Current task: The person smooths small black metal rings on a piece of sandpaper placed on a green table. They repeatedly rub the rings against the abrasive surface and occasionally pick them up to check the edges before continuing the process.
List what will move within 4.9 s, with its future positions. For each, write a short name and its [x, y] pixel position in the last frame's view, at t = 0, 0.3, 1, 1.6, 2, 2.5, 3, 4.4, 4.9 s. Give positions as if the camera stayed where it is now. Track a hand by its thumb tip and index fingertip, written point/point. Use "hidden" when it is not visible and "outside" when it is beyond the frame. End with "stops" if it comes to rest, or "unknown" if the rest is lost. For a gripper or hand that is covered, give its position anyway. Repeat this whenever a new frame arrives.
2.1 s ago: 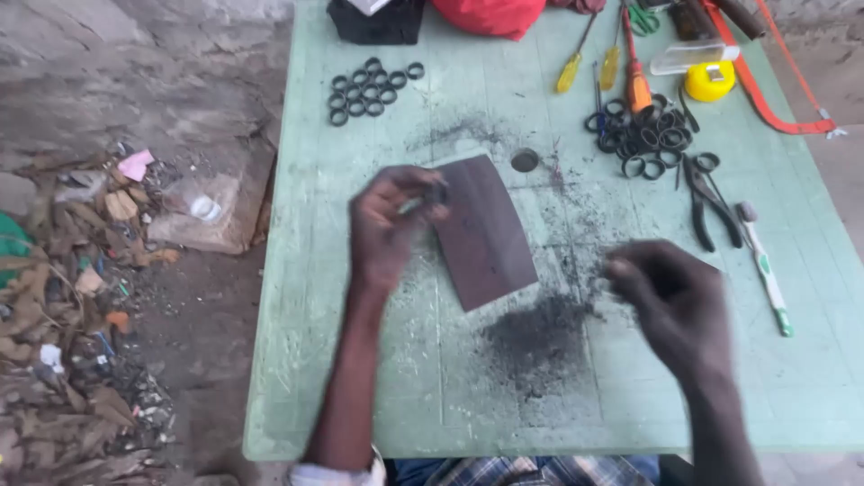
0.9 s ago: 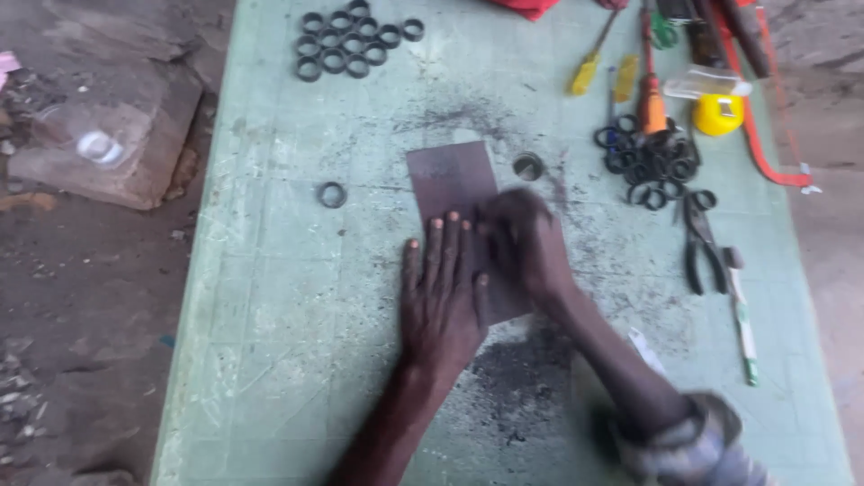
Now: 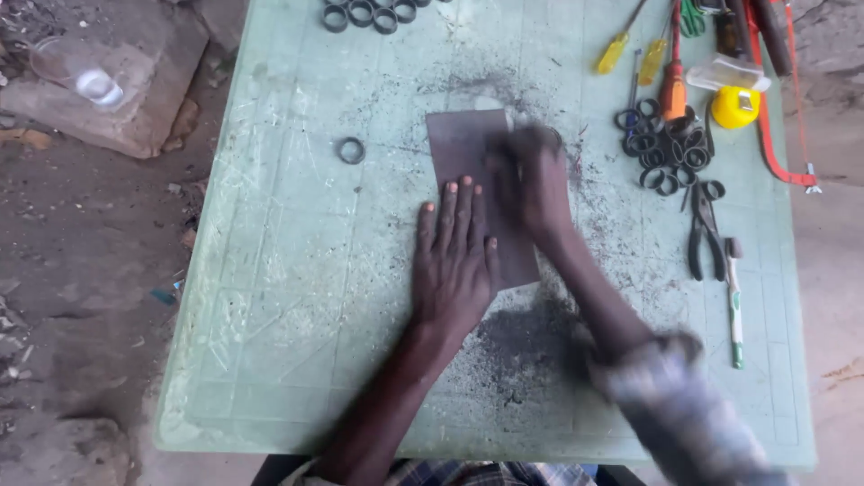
sandpaper sheet: [482, 201] [484, 200] [485, 201] [472, 228] [472, 226] [470, 222] stops
left hand: [493, 239]/[479, 189] [497, 240]/[484, 190] [497, 242]/[483, 191] [475, 235]/[470, 220] [477, 225]/[464, 183] [476, 223]/[458, 173] [475, 222]/[463, 175] [477, 217]/[456, 168] [472, 222]/[458, 175]
right hand: [493, 156]/[494, 151] [520, 215]/[523, 204] [485, 133]/[491, 122] [585, 242]/[563, 217] [503, 297]/[503, 285] [500, 285]/[497, 283] [469, 136]/[477, 136] [500, 285]/[502, 283] [504, 299]/[511, 291]

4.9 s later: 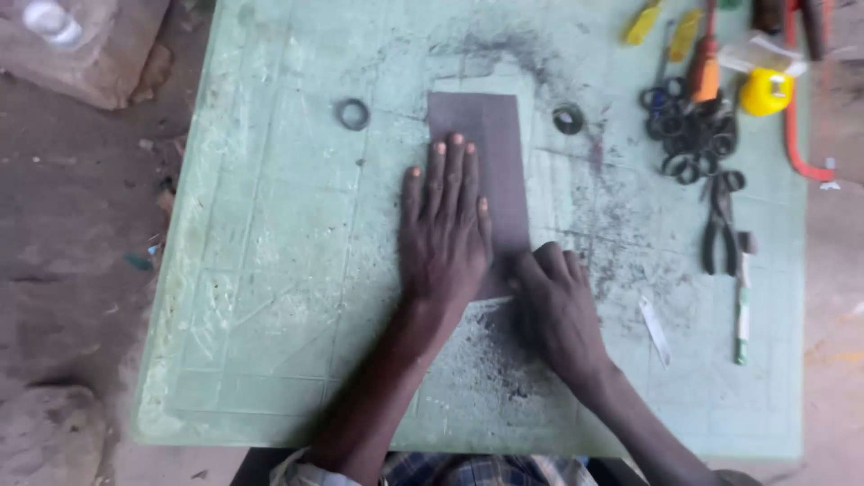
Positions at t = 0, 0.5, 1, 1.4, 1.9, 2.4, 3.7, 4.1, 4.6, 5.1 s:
small black ring: hidden [529, 180] [534, 205] hidden hidden hidden hidden hidden hidden hidden
right hand: [512, 284]/[519, 275] [537, 158]/[526, 198] [559, 186]/[560, 184] [510, 276]/[511, 265] [528, 232]/[518, 205] [518, 206]/[518, 206] [477, 94]/[502, 103] [480, 91]/[501, 101] [470, 77]/[489, 82] [476, 64]/[487, 62]

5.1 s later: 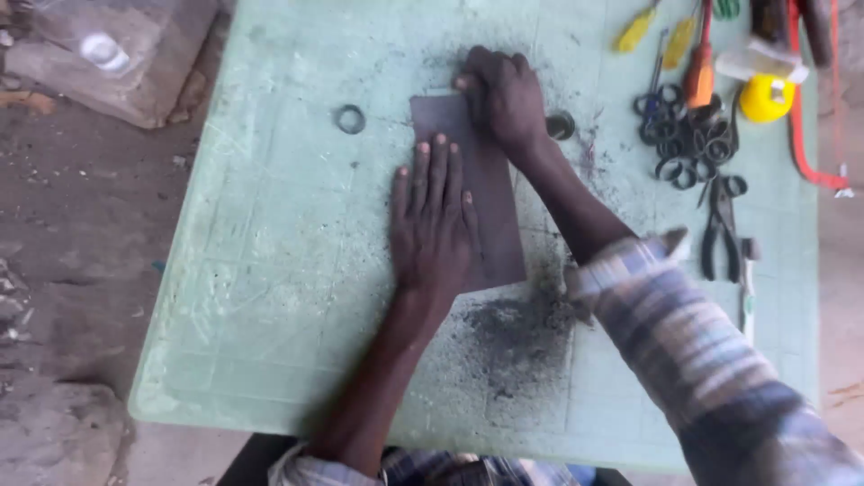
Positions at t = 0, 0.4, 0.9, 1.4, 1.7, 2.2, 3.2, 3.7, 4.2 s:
small black ring: hidden hidden hidden [599, 192] [607, 258] [526, 266] [590, 317] [579, 331] [572, 319]
thin metal blade: [648, 327] [648, 327] [648, 327] [648, 327] [648, 327] [641, 324] [613, 315] [596, 322] [580, 328]
left hand: [469, 196]/[455, 147] [468, 199]/[455, 154] [464, 199]/[450, 153] [519, 212]/[508, 158] [620, 279]/[630, 238] [533, 261]/[527, 249] [593, 336]/[586, 294] [584, 343]/[588, 314] [573, 330]/[575, 288]
right hand: [452, 80]/[464, 79] [486, 228]/[492, 214] [485, 187]/[487, 168] [640, 167]/[600, 201] [637, 233]/[588, 275] [648, 332]/[655, 319] [622, 325]/[608, 315] [599, 335]/[606, 352] [593, 346]/[586, 343]

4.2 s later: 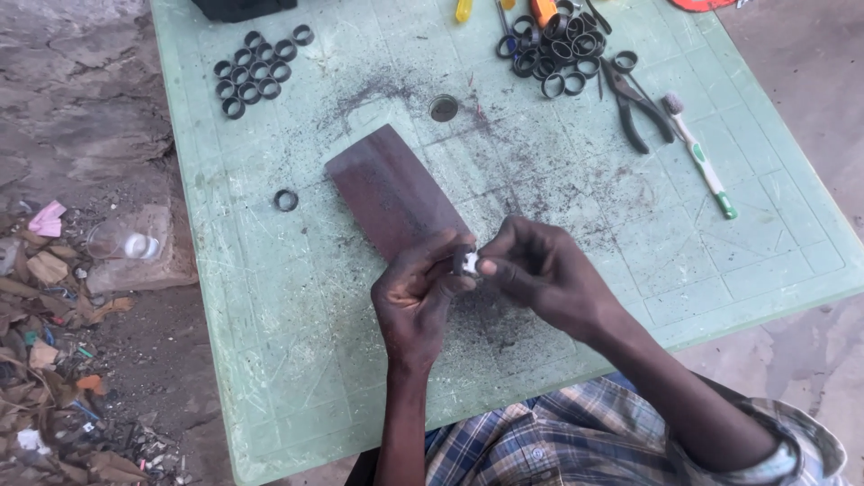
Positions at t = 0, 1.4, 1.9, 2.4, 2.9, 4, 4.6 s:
small black ring: [462, 261] [460, 266] [462, 267] [446, 274] [442, 286] [429, 268] [458, 271]
thin metal blade: [475, 265] [472, 264] [484, 253] [463, 276] [458, 290] [470, 269] [472, 253]
left hand: [467, 268]/[453, 236] [461, 271]/[458, 250] [467, 278]/[465, 247] [455, 280]/[446, 256] [450, 284]/[448, 266] [435, 278]/[426, 246] [483, 285]/[459, 247]
right hand: [482, 273]/[482, 274] [486, 268]/[480, 274] [499, 250]/[494, 269] [466, 281]/[471, 281] [457, 288]/[465, 300] [487, 272]/[481, 274] [475, 258]/[468, 276]

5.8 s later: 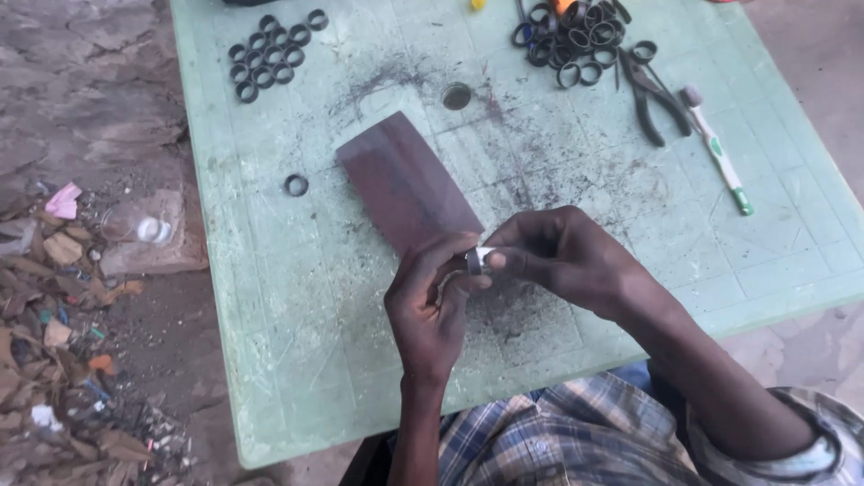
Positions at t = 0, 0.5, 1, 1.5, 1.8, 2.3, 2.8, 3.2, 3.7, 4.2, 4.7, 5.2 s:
small black ring: [474, 261] [466, 263] [468, 270] [453, 263] [464, 268] [455, 266] [447, 269] [448, 268] [445, 274] [454, 279] [444, 269] [441, 270]
thin metal blade: [487, 255] [499, 254] [500, 248] [489, 267] [492, 264] [475, 272] [483, 239] [468, 268] [460, 266] [468, 271] [468, 269] [467, 259]
left hand: [477, 264]/[471, 240] [471, 277]/[466, 248] [463, 279]/[462, 258] [446, 271]/[455, 248] [487, 284]/[464, 250] [462, 281]/[459, 251] [434, 270]/[451, 258] [459, 282]/[451, 247] [437, 284]/[451, 249] [443, 285]/[464, 260] [444, 290]/[443, 250] [447, 283]/[442, 246]
right hand: [487, 276]/[479, 272] [491, 275]/[485, 247] [487, 263]/[478, 261] [483, 279]/[487, 271] [479, 273]/[484, 267] [484, 270]/[493, 276] [486, 240]/[488, 240] [469, 271]/[475, 268] [469, 263]/[474, 266] [475, 261]/[477, 268] [486, 267]/[487, 282] [463, 265]/[485, 275]

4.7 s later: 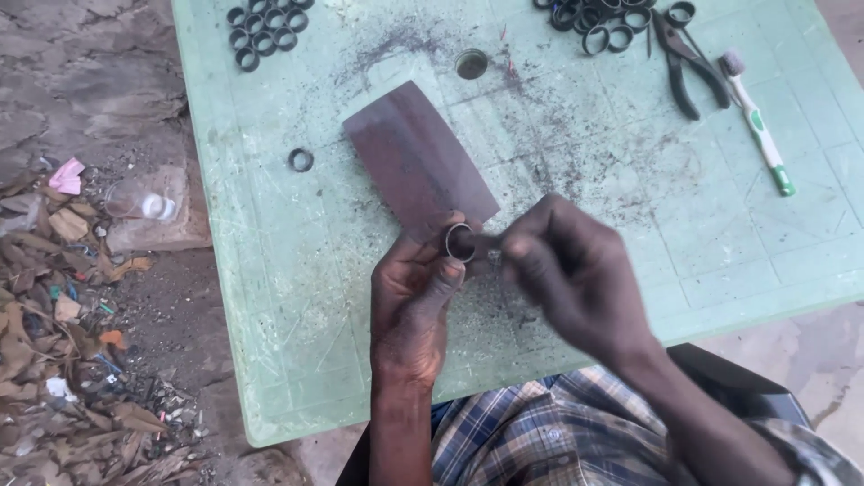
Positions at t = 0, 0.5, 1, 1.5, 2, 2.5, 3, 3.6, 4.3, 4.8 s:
small black ring: [460, 243] [457, 244] [458, 253] [456, 257] [446, 249] [429, 248] [411, 242] [455, 253] [443, 264] [430, 250]
thin metal blade: [489, 243] [485, 232] [478, 250] [488, 237] [480, 245] [472, 255] [464, 265] [484, 240] [464, 257] [475, 242]
left hand: [461, 265]/[459, 223] [463, 258]/[458, 217] [469, 274]/[458, 228] [469, 269]/[459, 230] [453, 263]/[454, 233] [436, 261]/[438, 237] [422, 252]/[414, 218] [472, 269]/[453, 228] [450, 269]/[451, 236] [432, 262]/[434, 231]
right hand: [509, 241]/[509, 257] [480, 238]/[505, 250] [483, 257]/[497, 263] [492, 245]/[502, 253] [464, 252]/[476, 245] [446, 240]/[444, 232] [470, 281]/[470, 285] [486, 256]/[489, 250] [469, 257]/[464, 255] [446, 286]/[439, 276]

